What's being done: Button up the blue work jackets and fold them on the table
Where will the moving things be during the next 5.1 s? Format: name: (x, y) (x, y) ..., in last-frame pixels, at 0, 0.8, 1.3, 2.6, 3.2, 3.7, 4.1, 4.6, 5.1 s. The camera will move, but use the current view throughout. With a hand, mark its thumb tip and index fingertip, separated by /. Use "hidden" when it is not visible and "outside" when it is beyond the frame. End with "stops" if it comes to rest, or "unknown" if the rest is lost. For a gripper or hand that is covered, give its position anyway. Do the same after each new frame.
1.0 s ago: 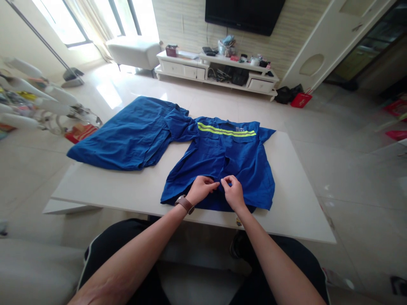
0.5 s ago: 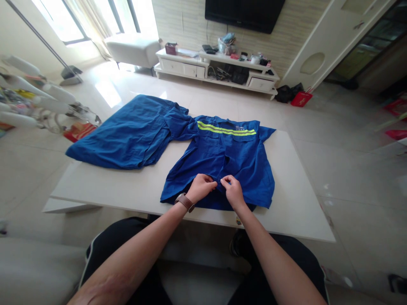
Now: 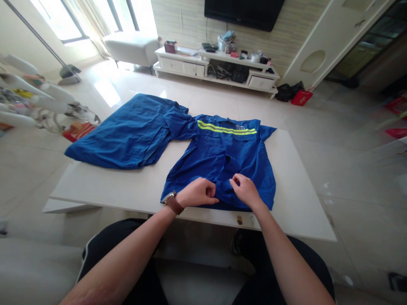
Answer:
left hand: (217, 200)/(210, 199) (202, 222)/(199, 217) (213, 196)/(214, 191) (220, 187)/(222, 189) (219, 188)/(222, 187) (219, 188)/(222, 187) (226, 186)/(223, 187) (224, 183)/(221, 184) (222, 185)/(220, 183)
right hand: (230, 180)/(232, 186) (225, 193)/(222, 191) (225, 194)/(218, 191) (225, 187)/(222, 182) (227, 188)/(224, 182) (225, 186)/(223, 182) stops

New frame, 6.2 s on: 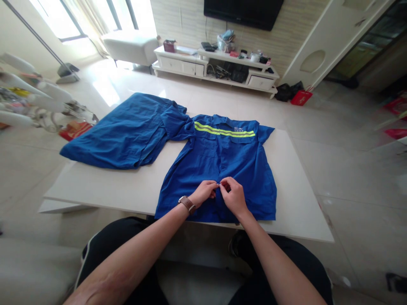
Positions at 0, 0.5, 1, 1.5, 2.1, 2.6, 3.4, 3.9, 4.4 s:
blue work jacket with yellow reflective stripe: (220, 162) (220, 161) (220, 161) (221, 162) (221, 162) (220, 162) (220, 163) (218, 167) (219, 178)
left hand: (221, 186)/(219, 190) (219, 185)/(218, 191) (219, 185)/(216, 191) (224, 187)/(217, 190) (223, 191)/(216, 191) (223, 204)/(216, 200) (191, 212)/(196, 216) (195, 222)/(195, 219) (201, 206)/(207, 203)
right hand: (222, 185)/(220, 186) (222, 185)/(220, 187) (222, 184)/(221, 186) (223, 183)/(222, 185) (223, 183)/(226, 180) (226, 186)/(226, 184) (231, 191)/(231, 190) (252, 199)/(256, 193) (252, 218)/(254, 220)

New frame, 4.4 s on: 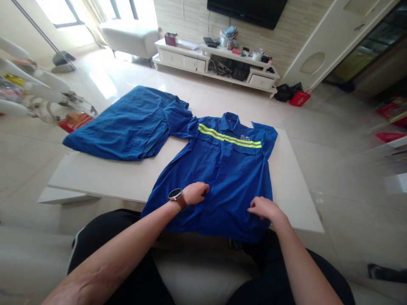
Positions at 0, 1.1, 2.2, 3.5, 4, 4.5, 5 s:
left hand: (202, 198)/(208, 195) (208, 201)/(219, 194) (218, 183)/(220, 181) stops
right hand: (250, 210)/(252, 212) (228, 180)/(226, 180) (225, 183)/(221, 182) stops

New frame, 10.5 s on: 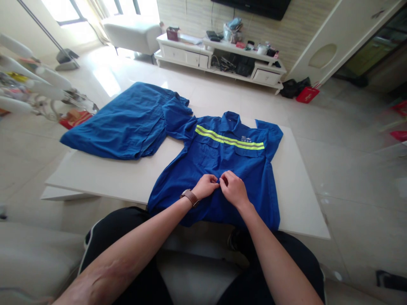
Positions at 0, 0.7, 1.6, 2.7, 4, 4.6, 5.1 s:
left hand: (219, 185)/(219, 185) (218, 184)/(219, 184) (219, 184)/(218, 178) (209, 195)/(214, 185) (217, 185)/(220, 185) (217, 183)/(219, 184) (220, 181)/(219, 184)
right hand: (223, 179)/(222, 182) (223, 180)/(223, 184) (228, 180)/(226, 178) (223, 186)/(215, 177) (223, 184)/(218, 181) stops

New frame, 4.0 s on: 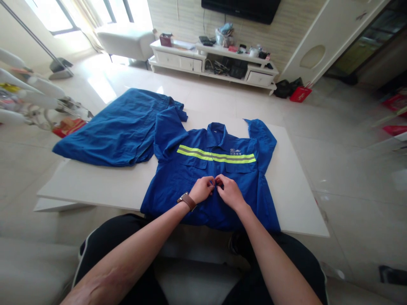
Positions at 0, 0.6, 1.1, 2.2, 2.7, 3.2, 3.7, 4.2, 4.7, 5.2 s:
left hand: (213, 188)/(216, 188) (213, 187)/(215, 187) (216, 184)/(215, 187) (216, 186)/(213, 183) (215, 189)/(214, 182) (215, 188)/(214, 183) (212, 190)/(214, 181) (208, 196)/(213, 186) stops
right hand: (219, 187)/(214, 184) (221, 187)/(216, 182) (220, 187)/(215, 183) (220, 183)/(217, 182) (219, 182)/(218, 181) (221, 186)/(216, 183) (220, 189)/(215, 183) (216, 191)/(213, 185) (216, 189)/(211, 178) (219, 189)/(216, 175)

